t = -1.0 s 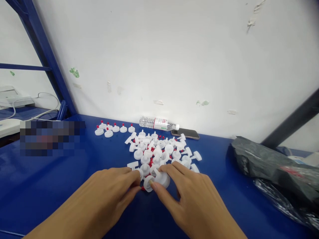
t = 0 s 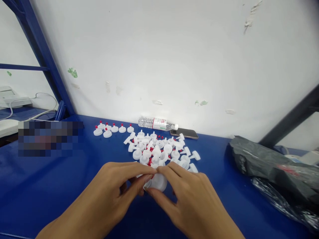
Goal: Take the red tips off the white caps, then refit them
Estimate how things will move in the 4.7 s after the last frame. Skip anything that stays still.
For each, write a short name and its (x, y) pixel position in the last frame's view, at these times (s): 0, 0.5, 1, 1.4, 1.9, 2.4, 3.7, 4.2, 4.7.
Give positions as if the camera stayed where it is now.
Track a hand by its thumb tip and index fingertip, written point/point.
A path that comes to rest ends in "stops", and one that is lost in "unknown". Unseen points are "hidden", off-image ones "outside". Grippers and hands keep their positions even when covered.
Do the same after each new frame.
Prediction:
white nozzle cap: (159, 181) (161, 176) (112, 156) (110, 159) (109, 156) (110, 137) stops
white nozzle cap: (147, 185) (147, 185) (147, 185) (147, 185) (147, 185) (147, 185) (147, 185) (153, 190) (147, 184)
small red tip: hidden (155, 170) (112, 150) (108, 153) (107, 151) (109, 132) stops
small red tip: (142, 189) (142, 189) (142, 189) (142, 189) (142, 189) (142, 189) (142, 189) (135, 182) (128, 176)
left hand: (149, 176)/(159, 176) (157, 172)/(166, 167) (112, 148)/(114, 148) (112, 153)/(112, 152) (106, 171)/(110, 168) (106, 156)/(103, 151) (135, 179)/(136, 185) (134, 188)/(136, 195) (134, 176)/(138, 177)
right hand: (154, 185)/(157, 180) (156, 179)/(157, 154) (161, 177)/(158, 155) (159, 178)/(155, 161) (159, 180)/(154, 162) (158, 178)/(153, 164) (153, 196)/(145, 180) (159, 196)/(151, 184) (153, 191)/(146, 177)

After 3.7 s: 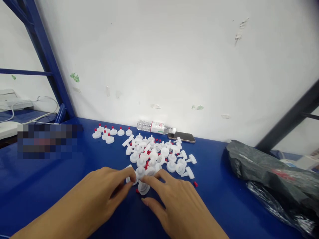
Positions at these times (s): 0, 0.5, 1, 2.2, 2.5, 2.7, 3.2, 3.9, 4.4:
white nozzle cap: (144, 187) (146, 192) (138, 185) (109, 175) (105, 174) (106, 170) (114, 143) stops
white nozzle cap: (128, 169) (128, 169) (128, 169) (128, 169) (128, 169) (128, 169) (128, 169) (128, 169) (126, 160)
small red tip: (137, 191) (130, 184) (122, 177) (106, 168) (104, 166) (105, 163) (114, 138) stops
left hand: (131, 181)/(132, 187) (130, 191)/(132, 198) (130, 179)/(133, 180) unknown
right hand: (148, 199)/(140, 183) (153, 199)/(147, 187) (147, 194)/(141, 180) (146, 186)/(138, 170) (147, 186)/(138, 171) (147, 185)/(138, 171) (148, 187)/(138, 170) (150, 182)/(144, 180) (150, 182)/(143, 169)

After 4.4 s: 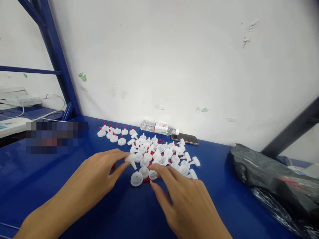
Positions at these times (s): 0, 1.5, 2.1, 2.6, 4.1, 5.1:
white nozzle cap: (131, 159) (163, 169) (161, 172) (160, 172) (120, 159) (122, 146)
small red tip: hidden hidden (148, 174) hidden (119, 154) (123, 140)
left hand: (132, 161)/(133, 160) (140, 182)/(145, 188) (145, 174)/(154, 176) (145, 174)/(155, 176) (119, 166)/(118, 168) (117, 173)/(125, 165)
right hand: (155, 182)/(149, 169) (163, 171)/(160, 159) (162, 175)/(156, 160) (162, 176)/(156, 160) (156, 178)/(152, 158) (151, 176)/(144, 168)

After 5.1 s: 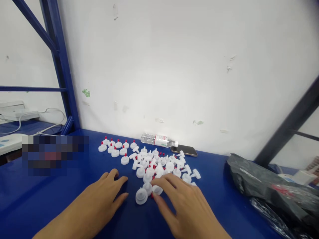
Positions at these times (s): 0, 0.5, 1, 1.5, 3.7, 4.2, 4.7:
white nozzle cap: (142, 196) (142, 196) (142, 196) (142, 194) (137, 191) (135, 191) (135, 198)
pile of white caps: (163, 167) (164, 169) (166, 171) (170, 177) (165, 172) stops
left hand: (122, 190)/(128, 181) (119, 195)/(128, 181) (120, 197)/(128, 181) (134, 198)/(144, 186) (129, 191)/(140, 192) (128, 193)/(138, 194) (127, 201)/(140, 198)
right hand: (158, 192)/(150, 184) (130, 153)/(131, 149) (136, 155)/(135, 156) (150, 159)/(148, 160) unknown

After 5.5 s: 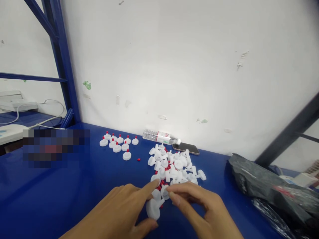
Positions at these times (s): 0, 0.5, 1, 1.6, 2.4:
white nozzle cap: (153, 208) (158, 207) (157, 209) (145, 214) (143, 213)
small red tip: hidden hidden (165, 198) (156, 201) (146, 204)
left hand: (148, 223)/(159, 187) (157, 220)/(164, 177) (152, 222)/(164, 176) (130, 222)/(153, 190) (117, 171)/(122, 163)
right hand: (171, 194)/(163, 192) (166, 195)/(162, 197) (161, 201)/(158, 202) (151, 208)/(142, 210) (149, 206)/(142, 207)

